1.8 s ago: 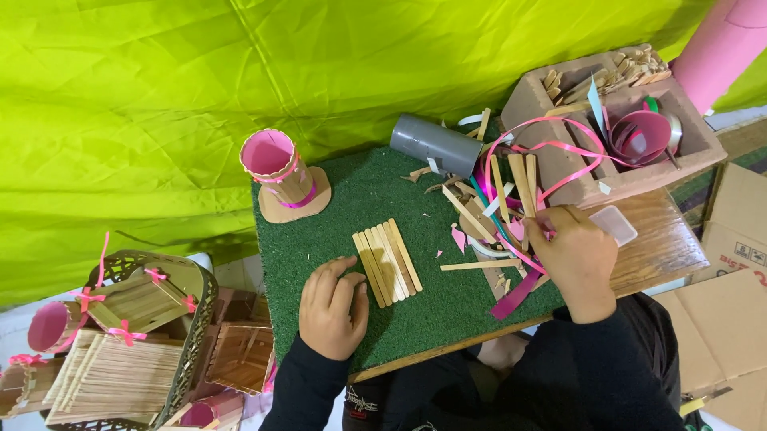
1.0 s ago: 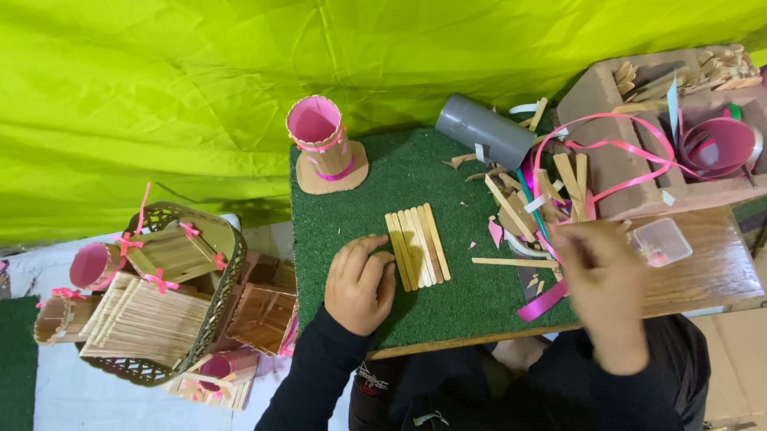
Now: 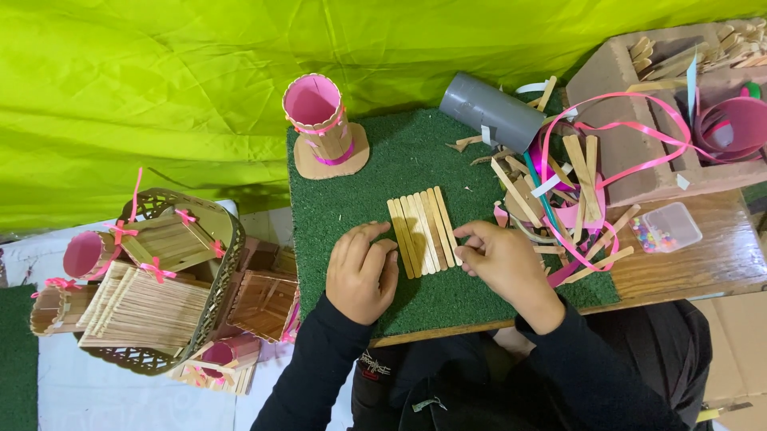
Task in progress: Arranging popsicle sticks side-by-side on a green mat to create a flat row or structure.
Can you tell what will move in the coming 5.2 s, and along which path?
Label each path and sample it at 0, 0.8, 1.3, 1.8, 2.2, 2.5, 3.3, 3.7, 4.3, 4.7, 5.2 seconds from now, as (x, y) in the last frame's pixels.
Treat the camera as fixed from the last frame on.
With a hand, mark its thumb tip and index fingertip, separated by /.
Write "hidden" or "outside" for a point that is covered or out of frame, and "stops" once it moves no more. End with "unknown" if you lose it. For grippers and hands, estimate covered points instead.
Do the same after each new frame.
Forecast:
left hand: (393, 249)/(394, 247) (392, 250)/(395, 246) (391, 251)/(394, 246) (389, 251)/(392, 246) (389, 251)/(391, 246) (389, 252)/(390, 246) (388, 249)/(389, 242) (388, 250)/(389, 242) (380, 264)/(380, 261) stops
right hand: (464, 253)/(456, 238) (463, 252)/(460, 237) (468, 244)/(457, 221) (465, 218)/(441, 195) (463, 218)/(440, 197) (464, 227)/(454, 211) (457, 233)/(451, 216) (458, 235)/(452, 217) (580, 217)/(593, 195) (599, 218)/(605, 193) (598, 219)/(603, 195)

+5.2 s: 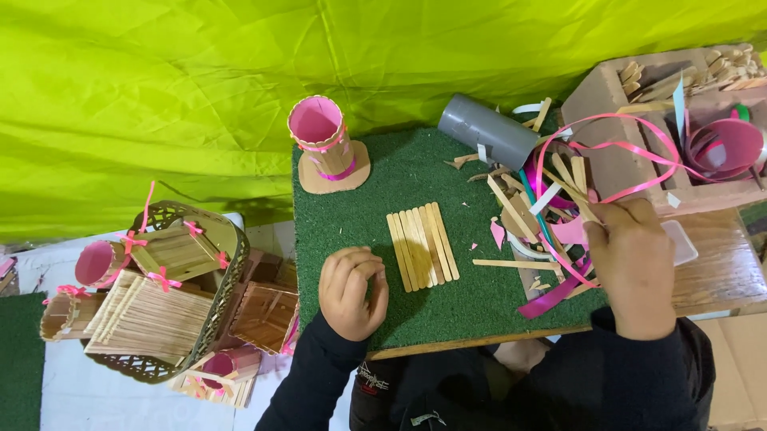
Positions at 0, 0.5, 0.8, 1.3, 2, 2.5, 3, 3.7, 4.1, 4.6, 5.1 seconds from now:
popsicle stick with a slanted tip: (572, 189) (583, 206) (466, 224) (476, 216) (573, 182) hidden hidden hidden hidden hidden hidden
pale popsicle stick: hidden hidden hidden hidden (584, 178) (582, 165) (478, 216) (458, 229) (411, 262) (420, 269) (419, 278)
left hand: (380, 272)/(380, 267) (378, 270)/(380, 267) (376, 260)/(384, 267) (376, 261)/(383, 268) (382, 270)/(384, 264) (382, 269)/(384, 264) (378, 260)/(386, 267) (380, 260)/(386, 266) (420, 279)/(406, 252) (423, 281)/(408, 254) (415, 288)/(412, 264)
right hand: (593, 228)/(597, 205) (596, 216)/(603, 209) (474, 239)/(474, 232) (479, 229)/(475, 216) (596, 212)/(600, 201) (598, 204)/(604, 194) (487, 248)/(486, 230) (471, 257)/(462, 238) (435, 297)/(433, 290) (437, 303)/(435, 300) (442, 305)/(443, 301)

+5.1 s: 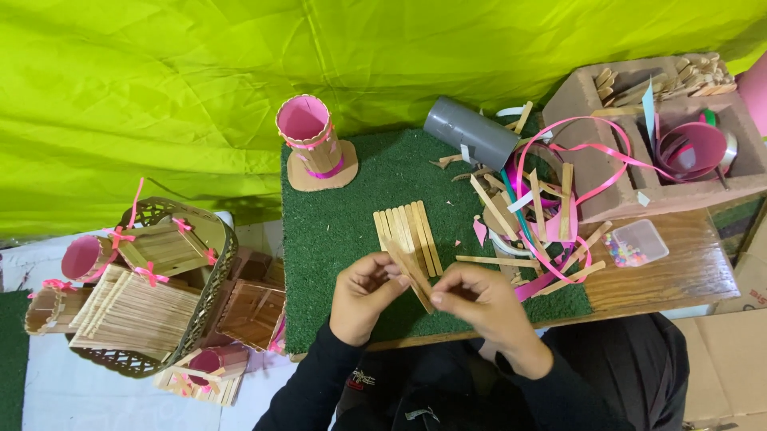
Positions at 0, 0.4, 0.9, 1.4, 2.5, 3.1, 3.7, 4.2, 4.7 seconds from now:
pale popsicle stick: (410, 275) (387, 266) (417, 271) (443, 223) (442, 232) stops
left hand: (405, 285)/(403, 261) (389, 270)/(384, 253) (426, 277)/(415, 262) (372, 262)/(360, 245) (367, 260)/(357, 244) stops
right hand: (431, 301)/(433, 298) (553, 211)/(556, 206) (426, 293)/(422, 275) (453, 244)/(447, 229) (452, 252)/(447, 237) (449, 252)/(446, 237) (450, 250)/(446, 236) (449, 250)/(446, 236) (452, 239)/(449, 237)

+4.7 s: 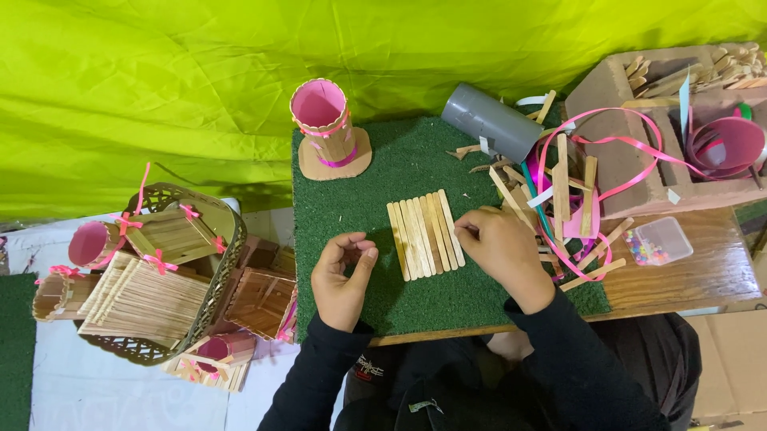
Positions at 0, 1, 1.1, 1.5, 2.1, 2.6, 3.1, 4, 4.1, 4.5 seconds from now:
left hand: (374, 251)/(364, 236) (374, 250)/(364, 235) (374, 250)/(364, 235) (374, 250)/(364, 236) (373, 250)/(363, 236) (374, 250)/(364, 236) (358, 256)/(346, 249) (428, 290)/(397, 216) (426, 287)/(396, 214) (423, 278)/(388, 211)
right hand: (462, 234)/(459, 232) (460, 239)/(460, 233) (460, 238)/(457, 233) (460, 239)/(458, 233) (458, 243)/(458, 233) (460, 239)/(458, 233) (588, 214)/(600, 197) (461, 282)/(440, 198) (459, 278)/(442, 193) (457, 275)/(443, 191)

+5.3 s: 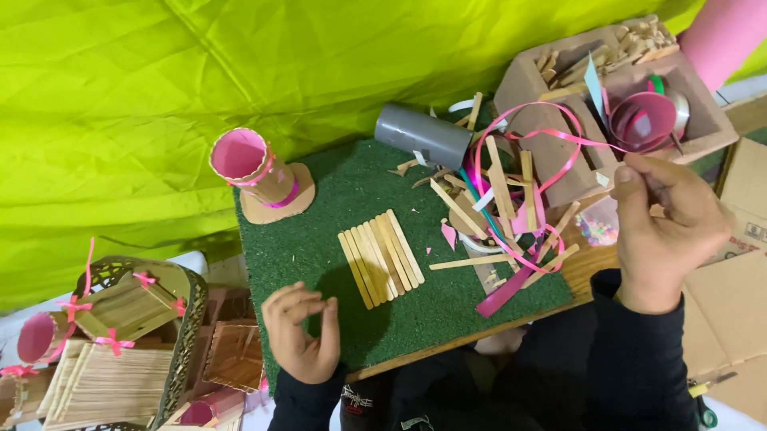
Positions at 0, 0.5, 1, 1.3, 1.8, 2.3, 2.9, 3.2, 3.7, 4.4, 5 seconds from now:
white tape roll: (483, 237) (483, 237) (481, 237) (478, 240) (477, 234) (513, 206) (478, 257) stops
left hand: (331, 302)/(323, 307) (326, 307)/(320, 311) (331, 300)/(325, 303) (326, 291)/(328, 301) (329, 291)/(331, 301) (335, 297)/(328, 294) (351, 302)/(341, 291) (349, 301)/(339, 290) stops
right hand: (627, 176)/(636, 163) (591, 205)/(596, 194) (484, 251)/(487, 238) (484, 255)/(485, 248) (489, 252)/(491, 247) (564, 214)/(554, 206) (500, 280)/(493, 267) (531, 230)/(533, 222) (541, 201)/(551, 210) (545, 208)/(556, 217) (537, 220)/(546, 216)

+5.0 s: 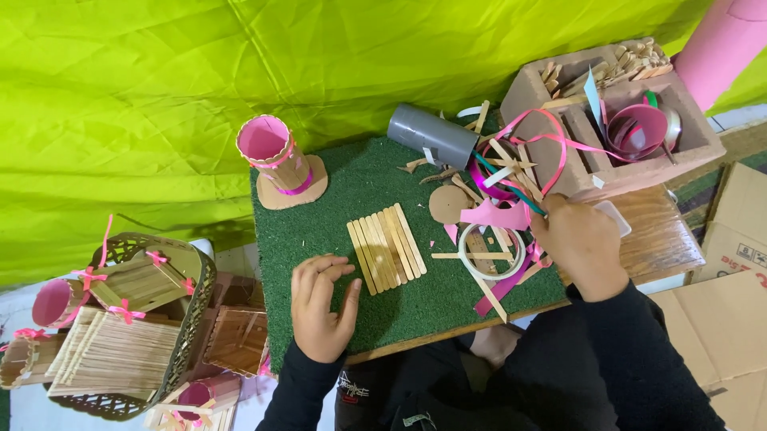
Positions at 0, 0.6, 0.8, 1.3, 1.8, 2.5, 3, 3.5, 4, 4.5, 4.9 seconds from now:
brownish popsicle stick: (518, 174) (522, 179) (531, 192) (539, 192) (413, 262) (398, 272) (399, 272) (397, 275) (395, 276) stops
left hand: (358, 283)/(350, 270) (357, 282)/(349, 269) (357, 282)/(349, 268) (357, 282)/(349, 268) (358, 277)/(358, 265) (354, 280)/(355, 280) (356, 281)/(355, 283) stops
right hand: (544, 219)/(553, 217) (546, 217)/(558, 220) (552, 222)/(565, 220) (553, 224)/(553, 203) (453, 264)/(438, 259) (432, 263)/(423, 257) (432, 261)/(424, 253) (430, 261)/(424, 255) (429, 262)/(425, 255) (427, 267)/(422, 261) (446, 254)/(440, 250)

